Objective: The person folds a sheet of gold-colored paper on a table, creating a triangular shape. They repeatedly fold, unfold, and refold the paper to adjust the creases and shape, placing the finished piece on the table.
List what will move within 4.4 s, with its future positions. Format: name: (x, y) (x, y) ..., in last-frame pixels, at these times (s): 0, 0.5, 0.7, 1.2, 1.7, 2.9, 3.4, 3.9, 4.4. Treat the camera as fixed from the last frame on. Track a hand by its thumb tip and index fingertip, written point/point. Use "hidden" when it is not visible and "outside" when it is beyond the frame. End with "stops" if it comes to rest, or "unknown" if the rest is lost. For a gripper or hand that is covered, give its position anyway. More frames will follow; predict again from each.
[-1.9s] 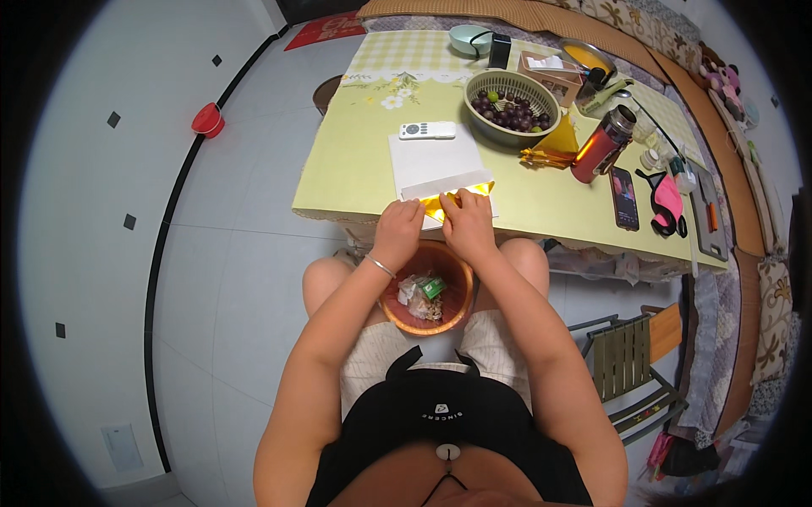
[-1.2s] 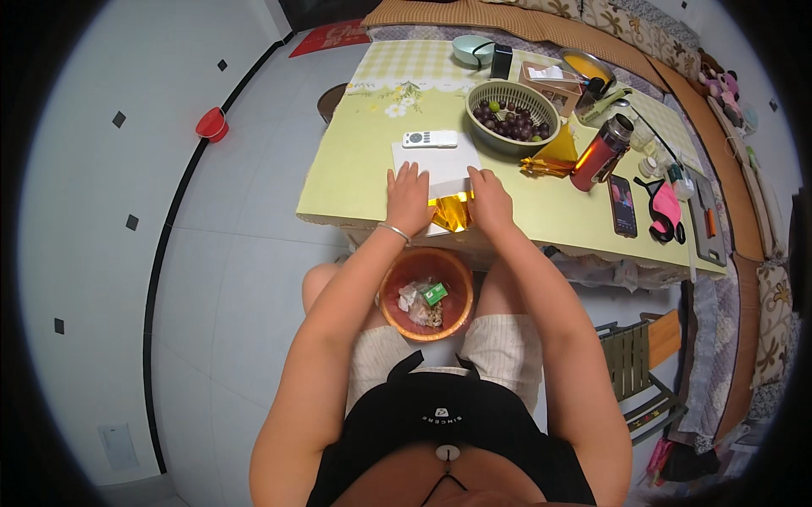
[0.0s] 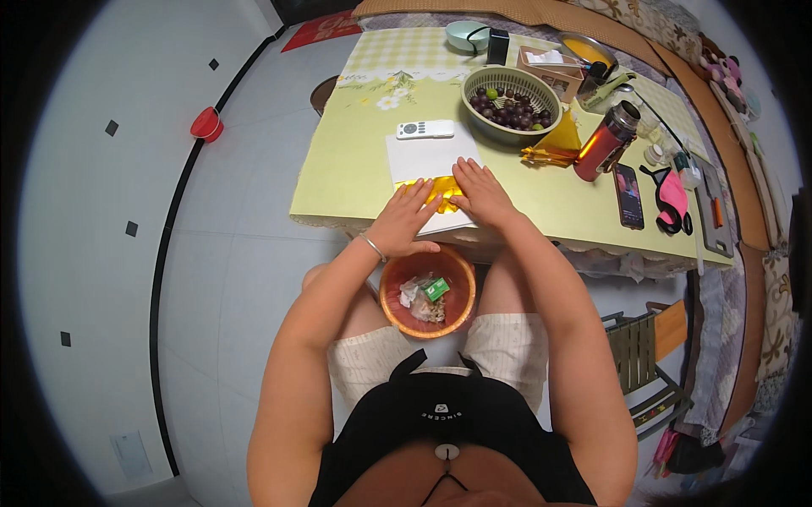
folded gold foil paper: (443, 194) (442, 192) (441, 195) (437, 194) (442, 213) (434, 177) (431, 190) (441, 201) (568, 134)
left hand: (439, 249)/(439, 194) (435, 256)/(446, 205) (442, 250)/(433, 188) (452, 243)/(424, 182) (427, 237)/(413, 204) (394, 188)/(394, 185) (391, 199)/(392, 197) (401, 198)/(403, 195) (392, 178)/(395, 170)
right hand: (452, 199)/(456, 166) (451, 212)/(454, 168) (450, 217)/(450, 172) (434, 226)/(447, 175) (471, 235)/(468, 194) (485, 187)/(482, 181) (476, 197)/(475, 201) (478, 211)/(478, 208) (551, 151)/(549, 152)

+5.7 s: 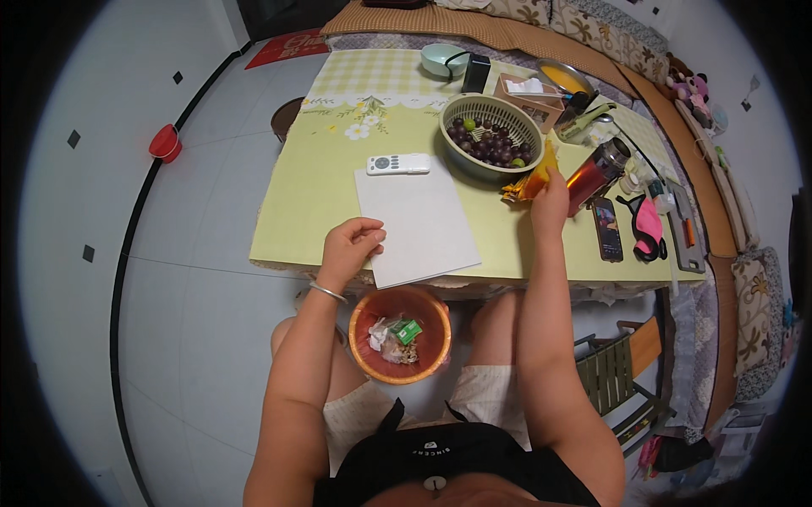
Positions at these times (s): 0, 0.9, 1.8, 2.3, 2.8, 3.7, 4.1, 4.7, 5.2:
white-backed gold foil sheet: (416, 221) (418, 221) (421, 215) (410, 205) stops
left hand: (380, 233)/(381, 227) (405, 286)/(404, 266) (389, 230)/(384, 217) (372, 219)/(363, 201) (407, 238)/(392, 209) (420, 267)/(411, 222) (397, 274)/(371, 228) (358, 205)/(356, 198) (356, 196)/(353, 195)
right hand: (546, 180)/(547, 168) (533, 186)/(531, 173) (463, 217)/(464, 219) (454, 199)/(461, 203) (454, 202)/(461, 204) (409, 233)/(410, 200) (438, 245)/(456, 204) (454, 204)/(454, 188) (455, 203)/(454, 190)

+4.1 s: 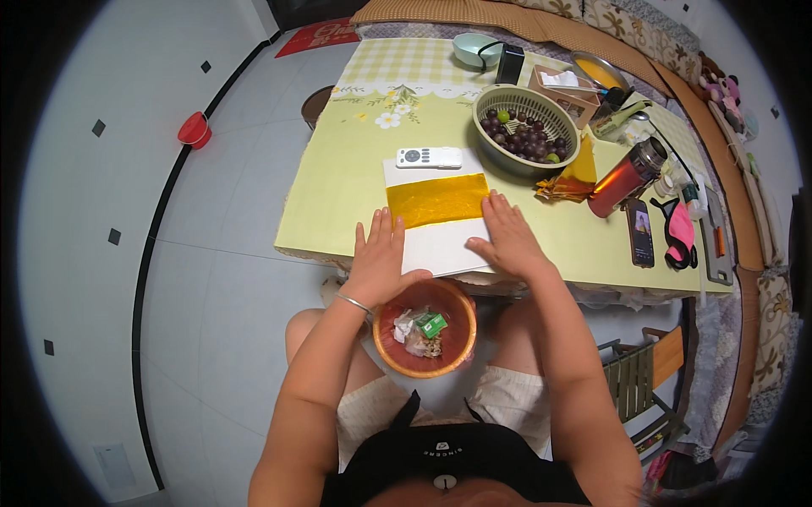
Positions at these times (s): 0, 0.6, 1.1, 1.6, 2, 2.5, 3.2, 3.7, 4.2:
white-backed gold foil sheet: (438, 199) (439, 201) (439, 201) (438, 199) (439, 197) (441, 198) (444, 209) (445, 216) (444, 216)
left hand: (424, 266)/(401, 218) (388, 195)/(387, 187) (386, 185)/(383, 184) (388, 187)/(385, 188) (385, 182)/(383, 181) (394, 200)/(397, 198) (394, 209)/(392, 217) (399, 225)/(388, 230) (401, 228)/(391, 232)
right hand: (468, 239)/(488, 198) (487, 197)/(487, 182) (488, 197)/(487, 183) (485, 198)/(486, 183) (485, 196)/(485, 182) (487, 185)/(485, 184) (492, 195)/(494, 202) (495, 209)/(498, 214) (495, 213)/(498, 216)

